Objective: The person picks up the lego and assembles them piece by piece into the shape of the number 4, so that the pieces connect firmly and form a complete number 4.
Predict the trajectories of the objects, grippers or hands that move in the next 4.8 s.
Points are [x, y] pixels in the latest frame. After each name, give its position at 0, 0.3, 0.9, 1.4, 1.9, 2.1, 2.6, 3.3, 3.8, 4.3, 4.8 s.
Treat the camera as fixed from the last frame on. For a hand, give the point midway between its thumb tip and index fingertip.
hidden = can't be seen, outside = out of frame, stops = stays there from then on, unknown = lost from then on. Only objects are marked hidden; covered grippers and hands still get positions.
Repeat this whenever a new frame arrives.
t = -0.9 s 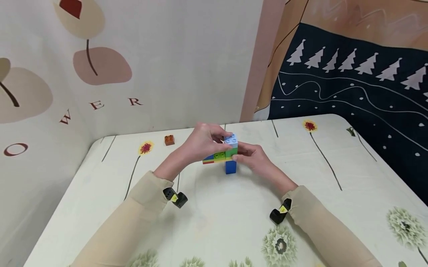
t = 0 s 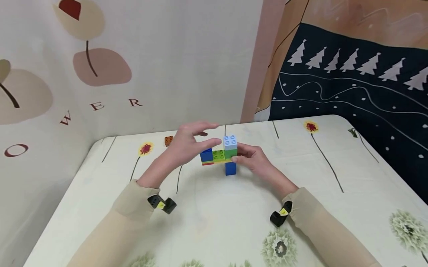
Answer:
brown lego brick: [169, 141] [169, 141] [169, 141] [169, 141] [169, 141] [167, 141] [168, 141] [175, 139] [190, 144] [195, 145] [200, 144]
left hand: [213, 135] [185, 131] [155, 134] [156, 140] [163, 139] [162, 140] [163, 141] [171, 140] [187, 145] [192, 146] [198, 145]

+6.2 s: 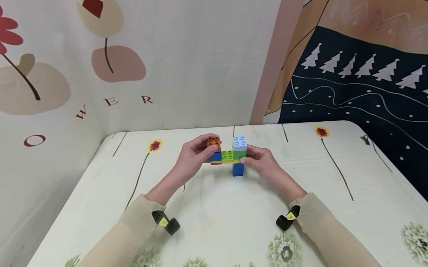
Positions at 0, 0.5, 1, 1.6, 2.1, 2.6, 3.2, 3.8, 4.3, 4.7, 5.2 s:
multicolored lego assembly: [231, 156] [230, 157] [231, 157] [230, 157] [230, 157] [230, 157] [229, 152] [227, 148] [227, 148] [228, 149] [228, 151]
brown lego brick: [214, 144] [215, 144] [215, 144] [215, 144] [214, 145] [215, 144] [214, 135] [212, 129] [212, 129] [214, 131] [215, 134]
left hand: [212, 142] [212, 143] [213, 142] [212, 142] [208, 152] [208, 153] [206, 145] [204, 140] [205, 139] [206, 143] [206, 146]
right hand: [233, 152] [234, 152] [233, 152] [234, 152] [235, 153] [235, 153] [235, 146] [233, 141] [232, 142] [232, 144] [232, 148]

